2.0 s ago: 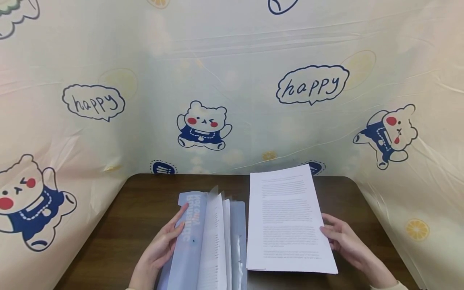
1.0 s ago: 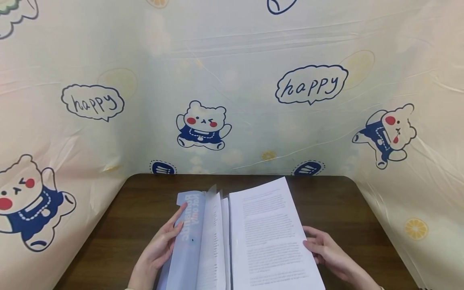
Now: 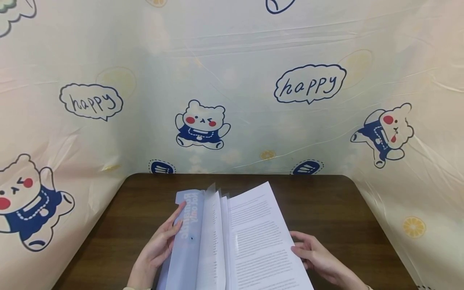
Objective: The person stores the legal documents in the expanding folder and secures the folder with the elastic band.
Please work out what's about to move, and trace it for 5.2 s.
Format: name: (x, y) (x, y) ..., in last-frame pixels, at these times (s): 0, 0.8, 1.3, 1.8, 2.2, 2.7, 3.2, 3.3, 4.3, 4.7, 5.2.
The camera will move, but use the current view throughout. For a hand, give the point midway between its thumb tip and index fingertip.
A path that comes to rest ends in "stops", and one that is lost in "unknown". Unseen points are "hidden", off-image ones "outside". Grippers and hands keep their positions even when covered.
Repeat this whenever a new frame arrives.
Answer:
stack of white printed documents: (260, 242) (253, 237) (248, 242) (246, 243) (244, 244) (242, 244) (239, 245) (238, 245) (232, 246) stops
right hand: (280, 243) (272, 232) (261, 242) (252, 245) (250, 247) (245, 250) (239, 252) (237, 252) (227, 255) stops

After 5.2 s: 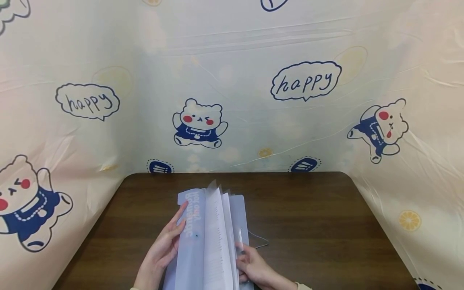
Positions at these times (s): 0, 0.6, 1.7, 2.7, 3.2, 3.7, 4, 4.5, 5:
left hand: (177, 211) (181, 212) (201, 212) (211, 210) (228, 212) (234, 215) (235, 217) (235, 220) (234, 224)
right hand: (225, 254) (231, 255) (241, 246) (238, 262) (237, 265) (234, 276) stops

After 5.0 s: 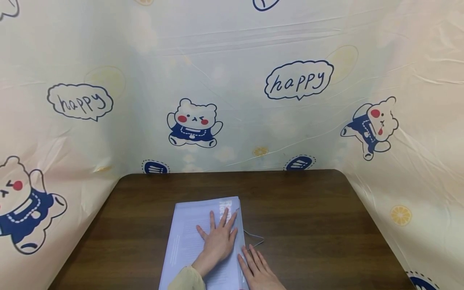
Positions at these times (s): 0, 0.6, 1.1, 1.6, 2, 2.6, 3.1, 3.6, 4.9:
thin elastic band loop: (259, 239) (259, 239) (259, 239) (259, 239) (259, 239) (259, 239) (250, 235) (251, 237) (236, 237)
left hand: (230, 223) (221, 230) (200, 237) (185, 244) stops

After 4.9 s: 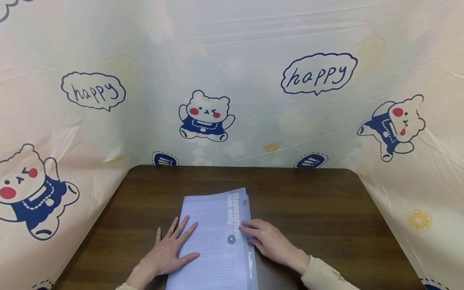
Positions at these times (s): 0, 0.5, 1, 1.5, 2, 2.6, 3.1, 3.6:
right hand: (237, 236) (236, 236) (232, 237) (230, 236) (227, 237) (220, 240) stops

